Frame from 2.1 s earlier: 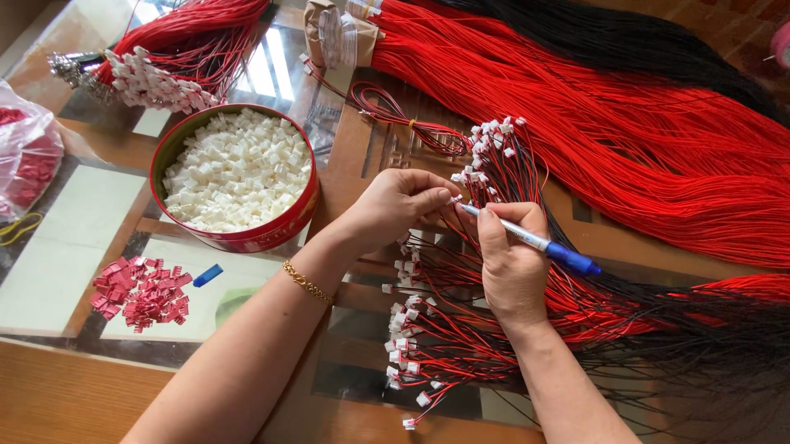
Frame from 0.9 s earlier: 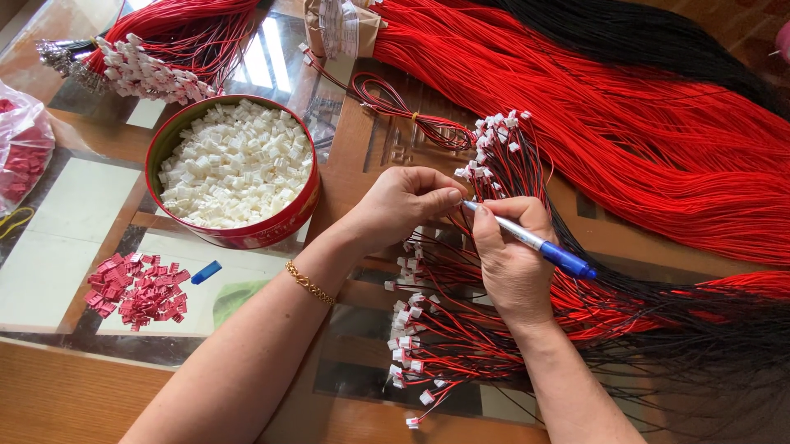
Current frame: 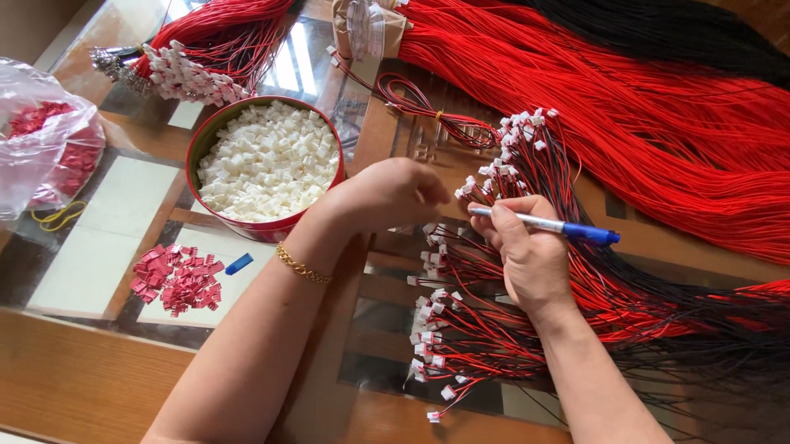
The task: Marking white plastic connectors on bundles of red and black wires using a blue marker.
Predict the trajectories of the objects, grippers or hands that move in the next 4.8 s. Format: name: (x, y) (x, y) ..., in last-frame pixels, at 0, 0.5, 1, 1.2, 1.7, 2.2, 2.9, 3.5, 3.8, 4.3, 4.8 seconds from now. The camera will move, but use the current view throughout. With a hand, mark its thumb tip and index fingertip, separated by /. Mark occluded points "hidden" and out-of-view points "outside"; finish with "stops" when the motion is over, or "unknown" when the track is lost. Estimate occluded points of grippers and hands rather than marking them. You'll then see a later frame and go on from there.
red-black wire with white connector: hidden (447, 227) (470, 195) (471, 196) (472, 200) (473, 200) hidden hidden hidden hidden hidden
left hand: (436, 219)/(439, 205) (439, 226)/(444, 220) (461, 199)/(471, 188) (465, 200)/(473, 187) (468, 203)/(476, 193) (469, 204)/(477, 192) (447, 187)/(454, 178) (462, 195)/(470, 187) (469, 191)/(474, 186) (472, 195)/(476, 189) (474, 196)/(477, 191)
right hand: (494, 203)/(498, 203) (505, 200)/(509, 200) (503, 208)/(510, 209) (497, 207)/(505, 209) (497, 211)/(503, 212) (495, 212)/(500, 212) (483, 213)/(487, 210) (511, 205)/(514, 204) (505, 207)/(512, 207) (501, 212)/(507, 213) (499, 210)/(505, 212)

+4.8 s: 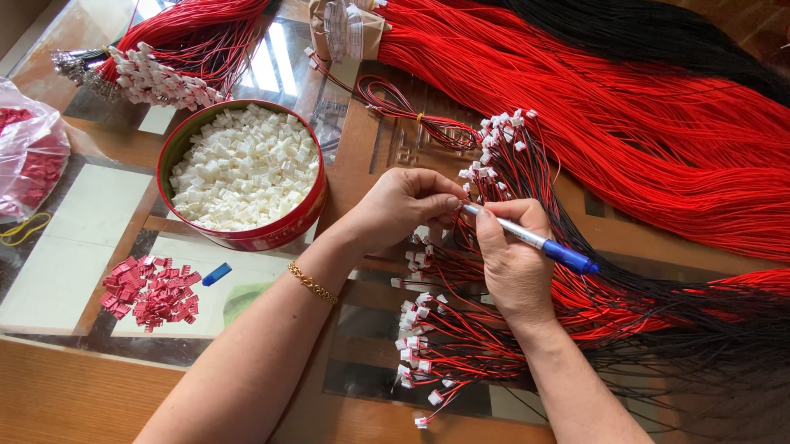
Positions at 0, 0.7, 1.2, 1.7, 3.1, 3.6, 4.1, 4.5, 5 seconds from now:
blue and silver marker: (531, 238) (512, 238) (528, 227) (527, 226) (536, 241) (535, 242) (544, 250) (527, 234) (539, 242)
red-black wire with white connector: hidden hidden hidden (428, 231) (464, 204) (465, 206) (469, 206) (437, 195) hidden
left hand: (458, 200)/(462, 194) (451, 187)/(455, 180) (422, 245)/(432, 242) (419, 241)/(432, 240) (461, 209)/(461, 198) (464, 211)/(464, 199) (464, 205)/(464, 194) (429, 201)/(433, 194) (442, 210)/(451, 206)
right hand: (483, 213)/(489, 214) (457, 227)/(462, 225) (487, 209)/(489, 206) (484, 206)/(486, 204) (486, 217)/(493, 219) (487, 218)/(492, 220) (495, 216)/(497, 220) (477, 216)/(480, 215) (489, 215)/(494, 215)

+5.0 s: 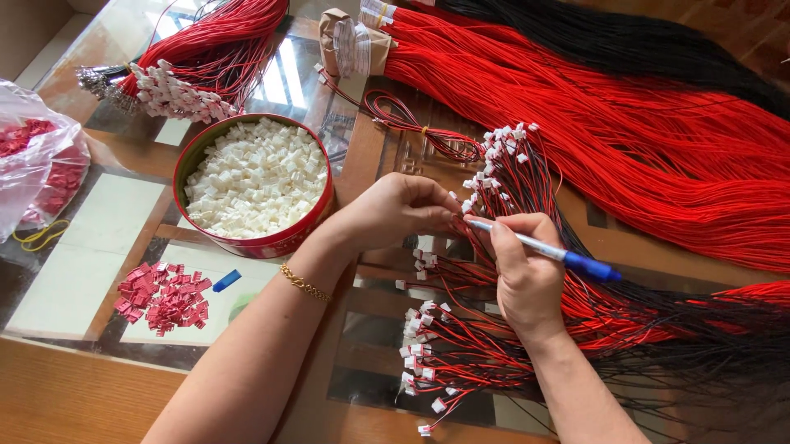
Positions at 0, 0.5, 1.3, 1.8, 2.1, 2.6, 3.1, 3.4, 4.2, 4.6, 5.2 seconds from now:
blue and silver marker: (543, 248) (536, 247) (531, 249) (541, 255) (522, 243) (528, 237) (532, 237) (535, 238) (527, 250) (523, 251) (531, 262)
red-black wire with white connector: hidden hidden hidden hidden hidden hidden (435, 250) (448, 243) (454, 220) stops
left hand: (447, 217)/(455, 212) (452, 216)/(463, 201) (455, 222)/(465, 207) (448, 212)/(458, 196) (439, 209)/(442, 198) (416, 257)/(427, 249) (422, 262)/(434, 251) (437, 246)/(443, 239) (447, 228)/(458, 219) stops
right hand: (493, 221)/(499, 221) (485, 223)/(493, 224) (482, 227)/(489, 227) (491, 224)/(494, 230) (475, 229)/(479, 228) (479, 220)/(482, 217) (488, 217)/(490, 216) (496, 217)/(496, 214) (476, 227)/(484, 228) (471, 230)/(480, 231) (482, 229)/(484, 233)

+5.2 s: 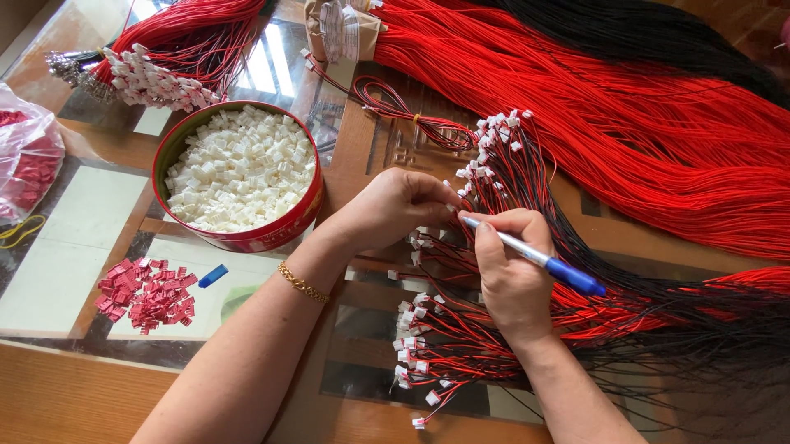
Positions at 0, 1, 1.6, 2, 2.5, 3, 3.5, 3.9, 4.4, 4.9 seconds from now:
blue and silver marker: (533, 255) (537, 230) (525, 244) (523, 244) (525, 246) (523, 241) (527, 235) (546, 229) (550, 233) (531, 247)
red-black wire with white connector: hidden (456, 212) (454, 209) (454, 211) (455, 212) (455, 195) hidden hidden hidden hidden
left hand: (447, 218)/(456, 208) (445, 217)/(451, 210) (449, 216)/(458, 204) (449, 219)/(460, 209) (450, 220)/(460, 210) (447, 212)/(449, 197) (431, 226)/(432, 225) (443, 218)/(451, 214) (449, 214)/(463, 192) (454, 210)/(454, 191)
right hand: (483, 221)/(485, 226) (498, 208)/(498, 206) (478, 220)/(486, 218) (476, 221)/(484, 221) (476, 222)/(484, 223) (467, 221)/(473, 219) (478, 213)/(483, 212) (505, 205)/(507, 203) (503, 208)/(507, 206) (477, 219)/(484, 220)

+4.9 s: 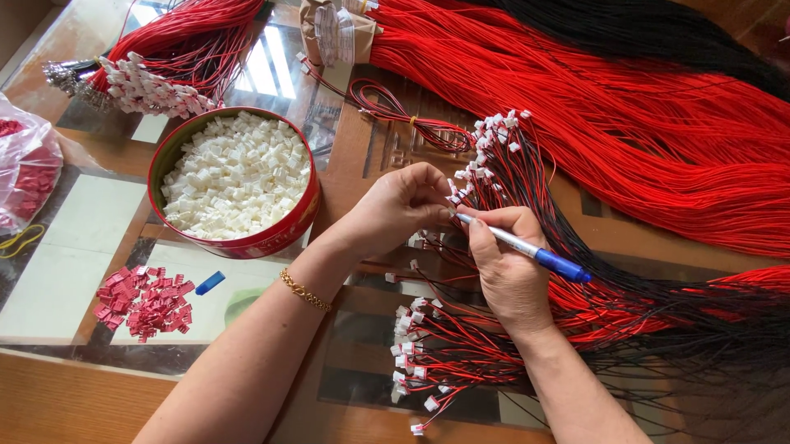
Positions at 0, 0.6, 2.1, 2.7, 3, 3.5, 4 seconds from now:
blue and silver marker: (523, 247) (522, 247) (543, 257) (523, 244) (518, 239) (525, 239) (528, 242)
right hand: (470, 220)/(477, 221) (470, 219)/(474, 222) (495, 223)/(498, 227) (474, 215)/(492, 197) (464, 217)/(485, 197) stops

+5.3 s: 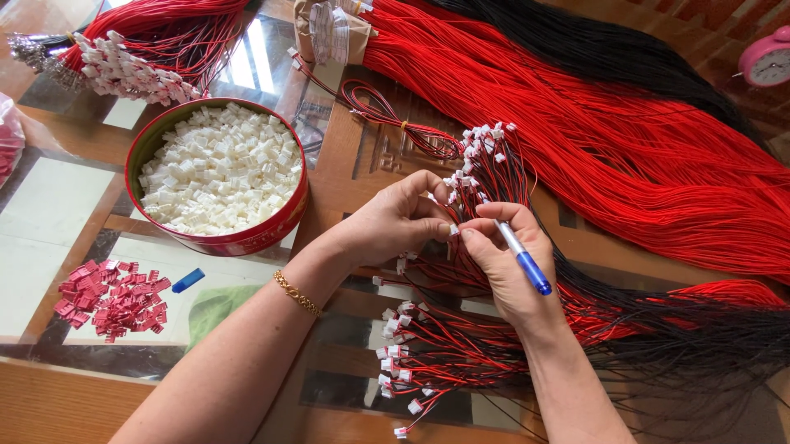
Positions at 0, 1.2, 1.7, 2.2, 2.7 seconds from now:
red-black wire with white connector: (454, 229) (455, 228) (457, 234) (453, 229) (447, 211)
left hand: (450, 231)/(446, 205) (452, 232)/(442, 202) (454, 235)/(447, 208) (448, 230)/(441, 203) (438, 215)/(433, 193)
right hand: (464, 232)/(480, 209) (463, 235)/(481, 209) (460, 236)/(477, 213) (460, 238)/(478, 214) (493, 233)/(478, 213)

